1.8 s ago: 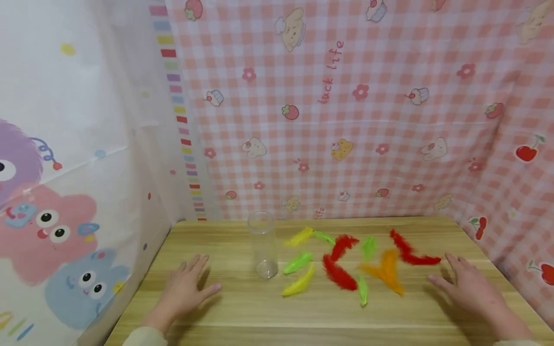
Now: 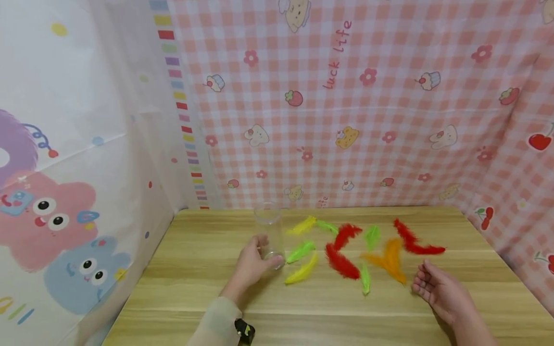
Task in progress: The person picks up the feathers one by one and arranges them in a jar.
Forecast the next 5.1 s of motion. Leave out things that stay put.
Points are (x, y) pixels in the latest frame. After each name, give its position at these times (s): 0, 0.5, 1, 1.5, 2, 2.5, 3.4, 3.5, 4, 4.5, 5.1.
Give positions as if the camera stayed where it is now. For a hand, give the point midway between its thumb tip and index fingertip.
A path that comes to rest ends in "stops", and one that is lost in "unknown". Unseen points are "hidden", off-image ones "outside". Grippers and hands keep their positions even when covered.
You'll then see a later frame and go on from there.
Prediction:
yellow feather: (303, 271) (303, 271) (303, 271) (297, 276) (297, 276) (314, 233) (318, 254) (323, 275) (317, 263) (311, 251) (290, 199)
left hand: (274, 243) (275, 245) (279, 238) (280, 238) (280, 216) stops
right hand: (412, 261) (382, 251) (311, 271) (304, 272) (306, 269) (315, 236) (321, 250) (326, 264) (310, 260) (303, 233) (298, 184)

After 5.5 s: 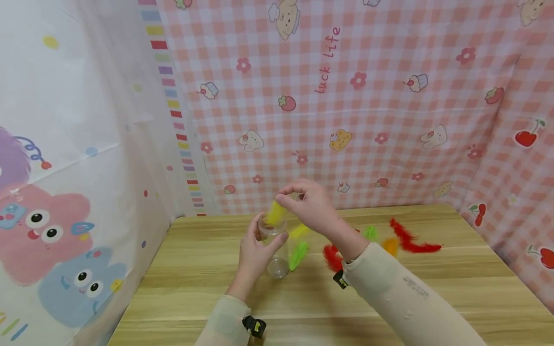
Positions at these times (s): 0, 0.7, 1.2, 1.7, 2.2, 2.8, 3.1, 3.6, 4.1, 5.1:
yellow feather: (275, 213) (279, 261) stops
light green feather: (299, 255) (299, 255) (299, 255) (299, 255) (296, 253) (298, 249) (298, 249) (298, 246) (302, 246) (309, 245)
right hand: (275, 197) (276, 209) (291, 219) (295, 260) (293, 268) (288, 268) (289, 269) (292, 266) (294, 259) (304, 220)

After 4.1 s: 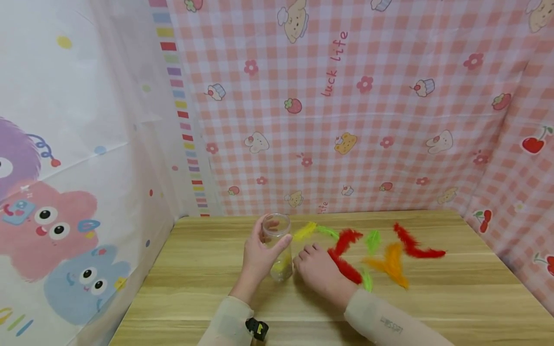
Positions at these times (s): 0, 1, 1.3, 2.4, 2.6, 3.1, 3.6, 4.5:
light green feather: (305, 248) (312, 248) (312, 236) (289, 211) (285, 210) (278, 208) (275, 222) (281, 262)
right hand: (297, 261) (308, 223) (309, 211) (291, 187) (288, 186) (281, 186) (275, 202) (280, 208)

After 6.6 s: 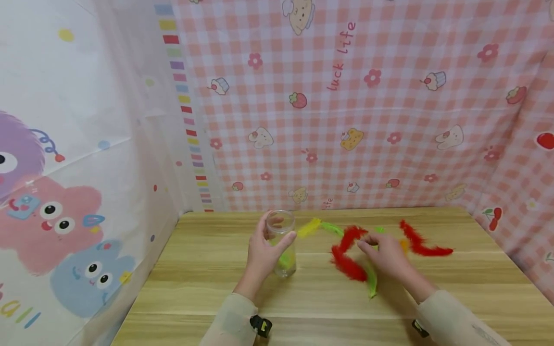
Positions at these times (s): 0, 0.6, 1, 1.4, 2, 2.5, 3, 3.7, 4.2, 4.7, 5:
light green feather: (371, 282) (371, 287) hidden hidden hidden (349, 233) (318, 205) (284, 217) (286, 257) stops
right hand: (353, 243) (365, 287) (363, 287) (360, 285) (349, 272) (344, 225) (315, 195) (283, 201) (293, 206) (337, 226) (360, 257)

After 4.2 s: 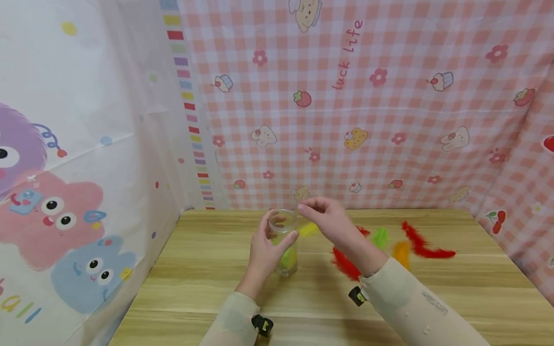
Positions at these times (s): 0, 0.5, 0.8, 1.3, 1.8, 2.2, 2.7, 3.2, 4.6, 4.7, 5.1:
fluffy red feather: (346, 265) (346, 265) (346, 265) (346, 265) (350, 268) (351, 266) (352, 260) (356, 249) (303, 208) (295, 204) (273, 203)
right hand: (296, 206) (340, 227) (362, 258) (361, 279) (361, 278) (362, 276) (362, 271) (351, 264) (313, 181) (306, 176) (283, 178)

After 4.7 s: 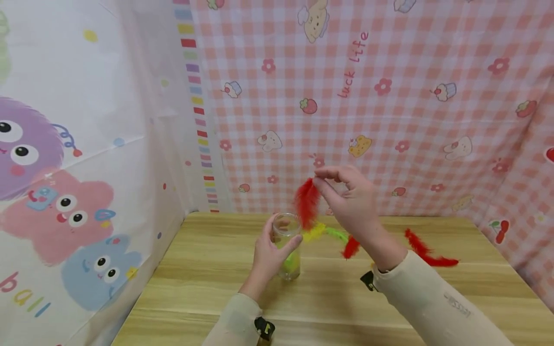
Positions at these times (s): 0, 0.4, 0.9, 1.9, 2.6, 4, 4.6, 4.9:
fluffy red feather: (306, 203) (285, 202) (282, 256) stops
fluffy red feather: (351, 247) (351, 247) (351, 247) (351, 247) hidden (319, 213) (283, 197) (282, 210)
right hand: (312, 180) (290, 182) (288, 193) (340, 238) (345, 249) (308, 193) (286, 182) (283, 194)

